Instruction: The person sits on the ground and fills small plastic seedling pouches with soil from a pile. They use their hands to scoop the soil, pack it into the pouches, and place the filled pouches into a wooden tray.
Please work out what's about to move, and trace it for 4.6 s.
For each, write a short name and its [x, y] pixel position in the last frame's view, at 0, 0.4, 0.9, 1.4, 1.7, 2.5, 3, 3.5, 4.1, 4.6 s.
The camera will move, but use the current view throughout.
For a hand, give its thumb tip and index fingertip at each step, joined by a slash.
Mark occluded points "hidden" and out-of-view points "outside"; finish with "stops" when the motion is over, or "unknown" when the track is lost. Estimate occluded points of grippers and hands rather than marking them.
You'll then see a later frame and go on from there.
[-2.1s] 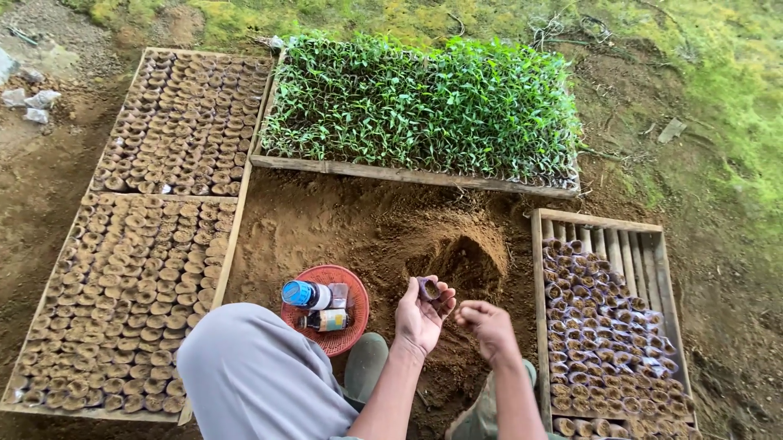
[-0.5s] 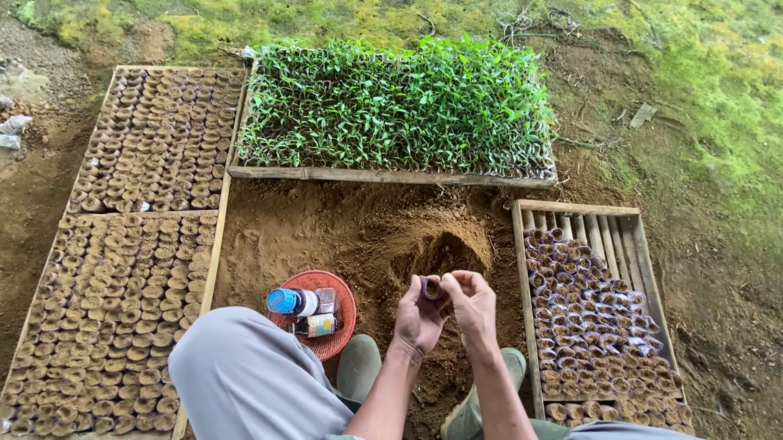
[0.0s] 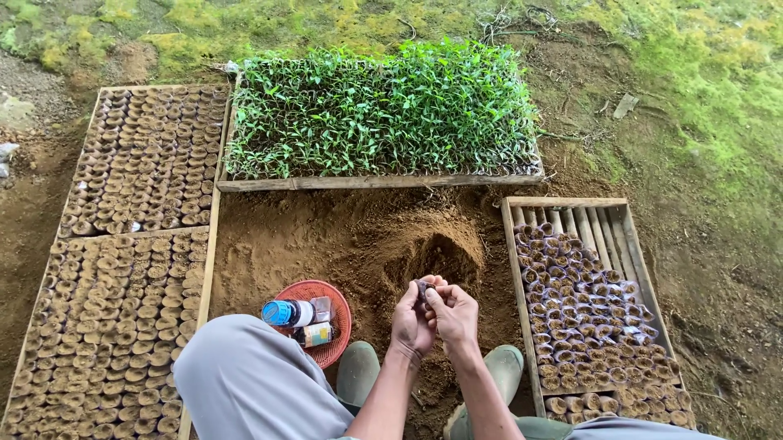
small plastic seedling pouch: [423, 292] [432, 294] [444, 295] [494, 270] [532, 224] [532, 197] [526, 203] [530, 202] hidden hidden
left hand: [412, 281]/[427, 274] [424, 284]/[433, 271] [438, 286]/[443, 272] [466, 283]/[475, 279] [487, 296]/[492, 295] [481, 289]/[480, 288] [474, 293]/[474, 292] [463, 297]/[464, 297] [427, 303]/[427, 301] [386, 297]/[389, 297]
right hand: [429, 290]/[432, 293] [433, 293]/[435, 294] [447, 294]/[446, 295] [499, 275]/[497, 272] [539, 229]/[536, 231] [535, 193]/[533, 194] [528, 200]/[524, 200] [536, 200]/[535, 195] [465, 247]/[456, 248] [413, 275]/[423, 279]

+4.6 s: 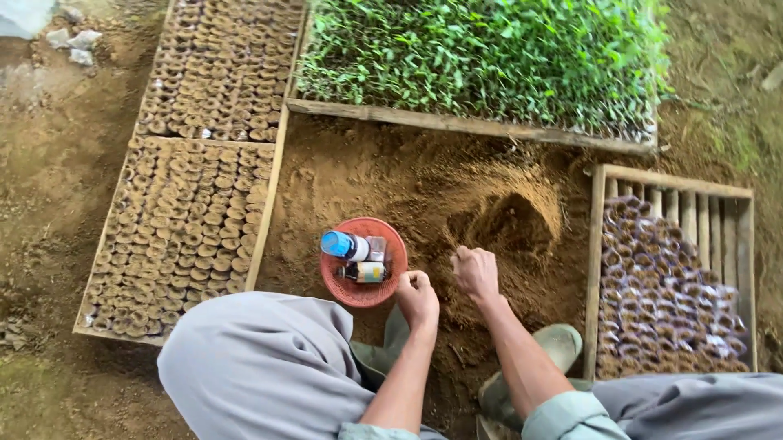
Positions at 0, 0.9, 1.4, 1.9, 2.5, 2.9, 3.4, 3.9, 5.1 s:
small plastic seedling pouch: hidden hidden hidden hidden hidden hidden [375, 257] [432, 271] [482, 269]
left hand: [420, 275]/[423, 276] [355, 285]/[337, 278] [361, 285]/[350, 277] [363, 281]/[353, 275] [360, 284]/[354, 277] [365, 284]/[354, 278] [358, 280]/[351, 274] [427, 262]/[429, 266] [474, 266]/[473, 268]
right hand: [453, 258]/[463, 264] [370, 283]/[368, 279] [384, 261]/[386, 252] [382, 254]/[379, 258] [381, 258]/[378, 257] [381, 261]/[383, 267] [387, 261]/[387, 263] [442, 268]/[441, 274] [491, 271]/[489, 272]

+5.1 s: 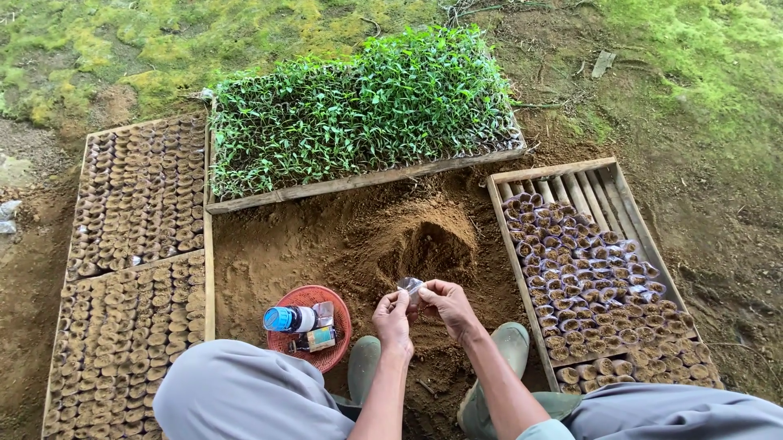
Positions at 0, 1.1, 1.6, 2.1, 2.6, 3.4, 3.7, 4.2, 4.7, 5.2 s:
left hand: [404, 291]/[404, 293] [417, 293]/[418, 295] [410, 294]/[412, 301] [423, 291]/[418, 300] [418, 299]/[417, 311] [412, 286]/[412, 283] [418, 290]/[420, 296] stops

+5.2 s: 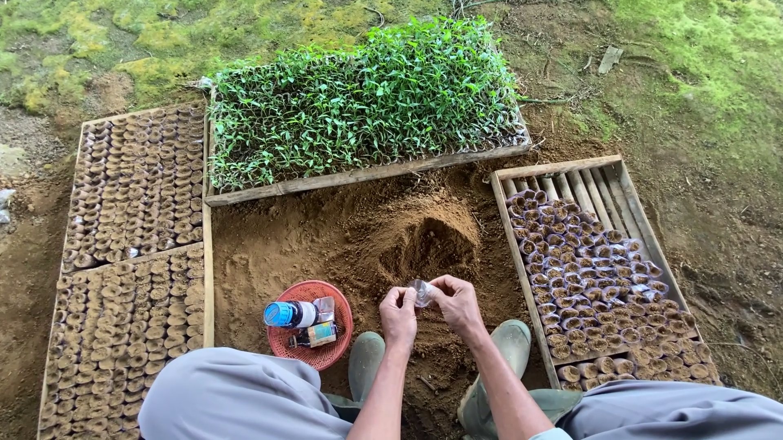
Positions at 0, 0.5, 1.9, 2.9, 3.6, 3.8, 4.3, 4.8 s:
small plastic seedling pouch: [420, 293] [418, 292] [421, 286] [405, 291] [406, 292] [404, 290] stops
left hand: [412, 288]/[415, 295] [411, 288]/[414, 292] [418, 297]/[424, 291] [403, 300]/[405, 304] [405, 297]/[403, 304] [397, 288]/[401, 298] [401, 291]/[401, 296] [392, 292]/[397, 296]
right hand: [425, 289]/[426, 289] [419, 304]/[420, 301] [422, 293]/[420, 291] [409, 300]/[403, 296] [415, 295]/[411, 290] [413, 294]/[409, 288] [405, 295]/[403, 292] [443, 265]/[466, 261]

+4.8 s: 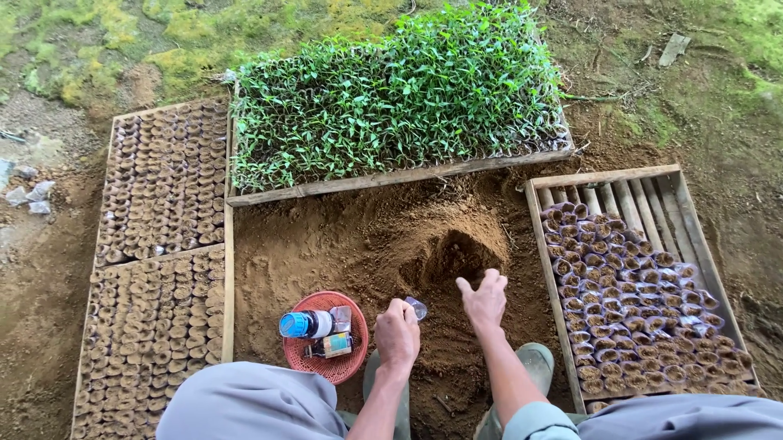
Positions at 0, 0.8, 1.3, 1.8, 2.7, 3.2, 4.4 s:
small plastic seedling pouch: [415, 308] [423, 310] [430, 308] [434, 315] [430, 316] [428, 314] [416, 319]
left hand: [406, 309]/[412, 314] [414, 313]/[420, 317] [427, 312]/[432, 321] [430, 314]/[437, 324] [422, 318]/[429, 323] [424, 319]/[428, 321] [405, 310]/[409, 301]
right hand: [462, 280]/[486, 277] [458, 298]/[450, 300] [440, 311]/[437, 308] [441, 313]/[436, 306] [451, 312]/[450, 310] [432, 316]/[434, 314] [424, 312]/[434, 321]

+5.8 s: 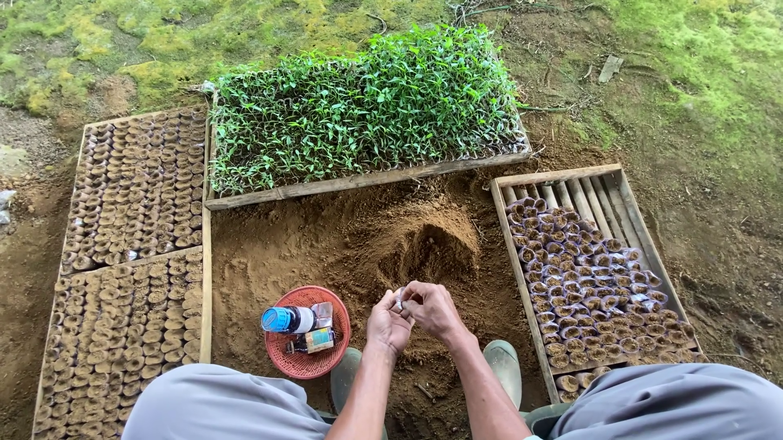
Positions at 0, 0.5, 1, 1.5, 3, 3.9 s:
small plastic seedling pouch: [399, 301] [389, 295] [377, 303] [386, 300] [400, 297] [411, 292]
left hand: [389, 289]/[398, 289] [378, 284]/[386, 280] [365, 297]/[374, 291] [372, 289]/[379, 285] [389, 283]/[395, 281] [396, 284]/[407, 280]
right hand: [404, 306]/[401, 303] [400, 301]/[397, 301] [390, 323]/[407, 314] [425, 294]/[421, 297] [424, 304]/[410, 286] [414, 294]/[415, 303]

